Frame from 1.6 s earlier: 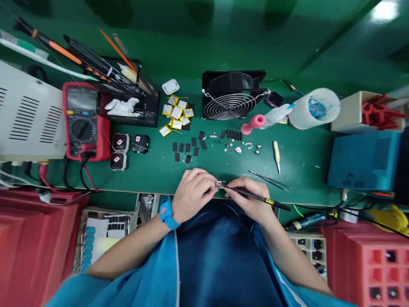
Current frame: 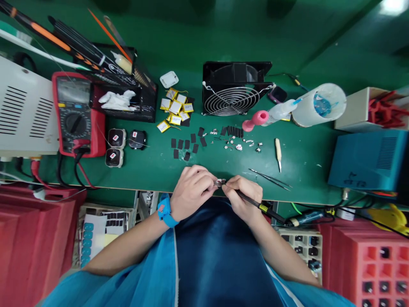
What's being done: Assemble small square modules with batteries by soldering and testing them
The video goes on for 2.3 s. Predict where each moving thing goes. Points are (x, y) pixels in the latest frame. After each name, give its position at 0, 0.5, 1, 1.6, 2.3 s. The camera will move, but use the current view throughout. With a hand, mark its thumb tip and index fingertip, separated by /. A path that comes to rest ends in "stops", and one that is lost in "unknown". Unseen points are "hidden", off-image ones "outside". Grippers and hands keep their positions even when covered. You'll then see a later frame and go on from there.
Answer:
left hand: (216, 185)/(210, 193) (216, 185)/(209, 192) (217, 185)/(217, 188) (218, 186)/(220, 187) (217, 185)/(221, 187)

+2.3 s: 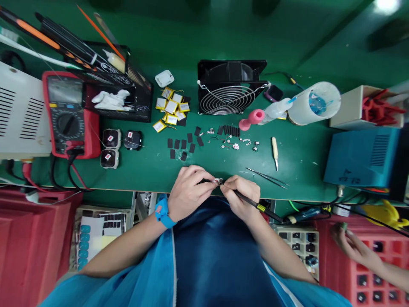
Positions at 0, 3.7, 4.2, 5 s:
small silver square module: (217, 182) hidden (208, 171) (213, 175)
black pen tool with yellow band: (252, 202) (243, 193) (329, 176) (229, 199)
right hand: (224, 183)/(224, 196) (234, 185)/(229, 171) (305, 162)/(290, 152) (238, 227)/(234, 215)

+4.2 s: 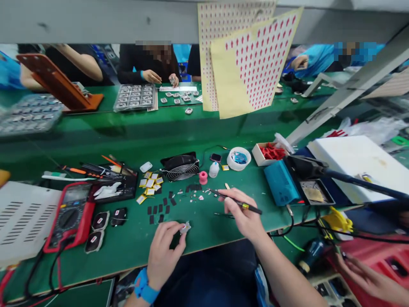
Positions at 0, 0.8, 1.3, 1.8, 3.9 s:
small silver square module: (185, 228) (190, 231) (193, 232) (193, 232) hidden
black pen tool with yellow band: (240, 204) (185, 241) (86, 178) hidden hidden
beige compartment tray of parts: (334, 293) hidden hidden hidden outside
left hand: (182, 231)/(184, 227) (173, 240)/(179, 236) (102, 177)/(101, 174) (187, 233)/(186, 224) (320, 281)/(312, 273)
right hand: (224, 200)/(217, 196) (188, 260)/(186, 251) unknown

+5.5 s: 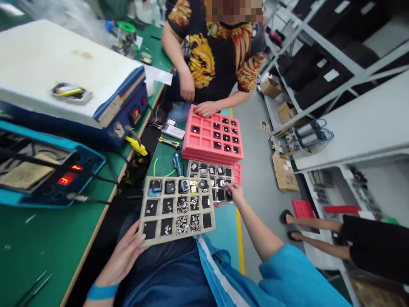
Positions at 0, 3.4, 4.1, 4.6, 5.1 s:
beige compartment tray of parts: (178, 208) (192, 206) stops
left hand: (145, 233)/(144, 218) outside unknown

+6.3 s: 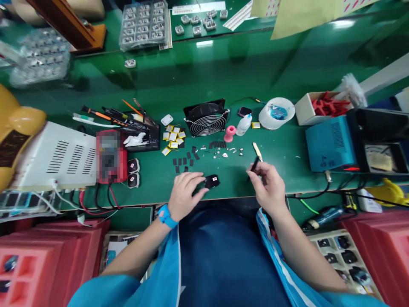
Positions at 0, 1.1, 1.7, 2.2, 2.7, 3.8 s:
black tweezers: (253, 168) (204, 158) (207, 158) (200, 154) (238, 157) (242, 167)
left hand: (204, 185)/(205, 179) (183, 166)/(184, 168) (178, 167)/(180, 169) (179, 180)/(184, 178) (181, 177)/(186, 174) (204, 180)/(205, 173)
right hand: (248, 171)/(247, 170) (188, 164)/(192, 164) (190, 163)/(193, 164) (182, 161)/(190, 161) (220, 160)/(223, 162) (230, 181)/(230, 181)

